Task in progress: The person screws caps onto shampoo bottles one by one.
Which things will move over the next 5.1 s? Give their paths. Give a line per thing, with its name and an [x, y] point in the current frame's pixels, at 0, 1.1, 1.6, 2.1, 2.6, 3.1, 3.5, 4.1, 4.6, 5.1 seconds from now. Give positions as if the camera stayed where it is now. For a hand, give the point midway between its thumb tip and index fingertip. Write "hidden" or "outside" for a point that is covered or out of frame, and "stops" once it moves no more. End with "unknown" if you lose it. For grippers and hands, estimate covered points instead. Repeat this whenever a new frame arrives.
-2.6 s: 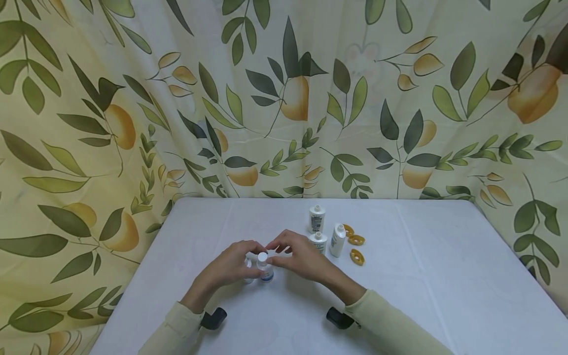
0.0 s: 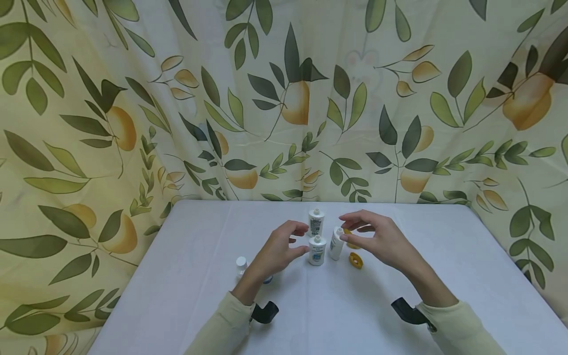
white shampoo bottle: [317, 251] [317, 251] [316, 250] [318, 251] [318, 251] [317, 251] [314, 249] [314, 248] [311, 246] [307, 245]
left hand: [319, 238] [327, 238] [327, 242] [330, 246] [331, 246] [329, 245] [328, 244] [326, 244] [323, 242] [319, 240]
right hand: [349, 227] [360, 236] [362, 239] [361, 243] [362, 247] [364, 250] [365, 255] [364, 261] stops

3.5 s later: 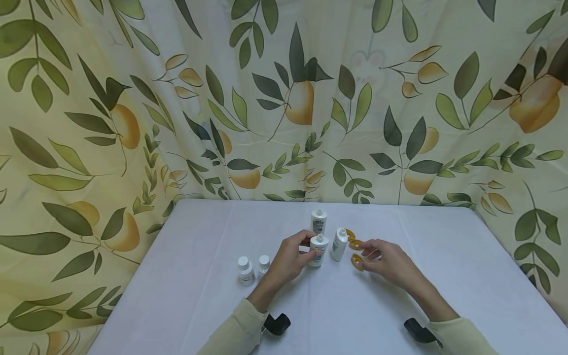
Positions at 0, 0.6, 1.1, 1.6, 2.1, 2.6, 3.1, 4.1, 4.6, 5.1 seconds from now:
white shampoo bottle: [318, 250] [317, 249] [314, 247] [311, 246] [308, 245] [304, 243] [299, 237] [297, 235] stops
yellow oval bottle cap: [357, 261] [357, 262] [357, 260] [354, 261] [357, 259] [361, 246] [360, 235] [350, 225] [345, 219] [340, 212]
left hand: [330, 245] [329, 245] [326, 243] [322, 241] [320, 240] [317, 236] [312, 230] [310, 226] [313, 231] [313, 233]
right hand: [368, 257] [367, 262] [367, 264] [364, 264] [367, 262] [369, 248] [369, 237] [356, 227] [349, 221] [344, 214]

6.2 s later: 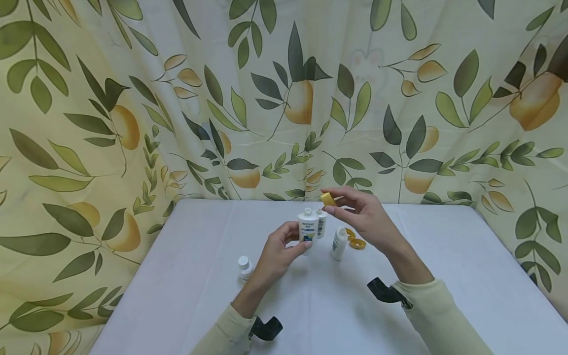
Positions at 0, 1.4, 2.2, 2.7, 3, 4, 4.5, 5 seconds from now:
yellow oval bottle cap: [328, 200] [311, 211] [311, 213] [313, 214] [313, 215] [310, 214] [312, 216] [315, 217]
right hand: [335, 201] [320, 212] [326, 213] [322, 214] [321, 216] [329, 216] [326, 218] [321, 219]

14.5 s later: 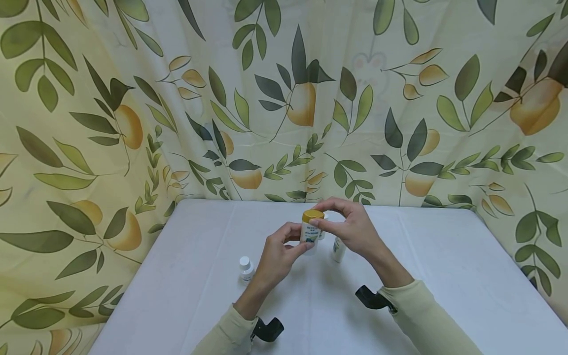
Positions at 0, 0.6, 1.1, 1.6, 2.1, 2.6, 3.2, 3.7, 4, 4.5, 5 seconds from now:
white shampoo bottle: [311, 234] [311, 235] [310, 237] [308, 240] [306, 242] [301, 243] [297, 249] [292, 253] [290, 257] [289, 263] [288, 267]
yellow oval bottle cap: [312, 216] [313, 217] [313, 220] [310, 225] [308, 227] [303, 229] [298, 235] [294, 240] [291, 244] [289, 248] [288, 252]
left hand: [320, 236] [321, 237] [322, 239] [321, 241] [317, 237] [313, 237] [309, 241] [303, 247] [302, 251] [300, 255] [299, 258]
right hand: [322, 217] [322, 218] [320, 221] [317, 226] [315, 228] [311, 231] [306, 236] [300, 242] [299, 245] [295, 249] [295, 252]

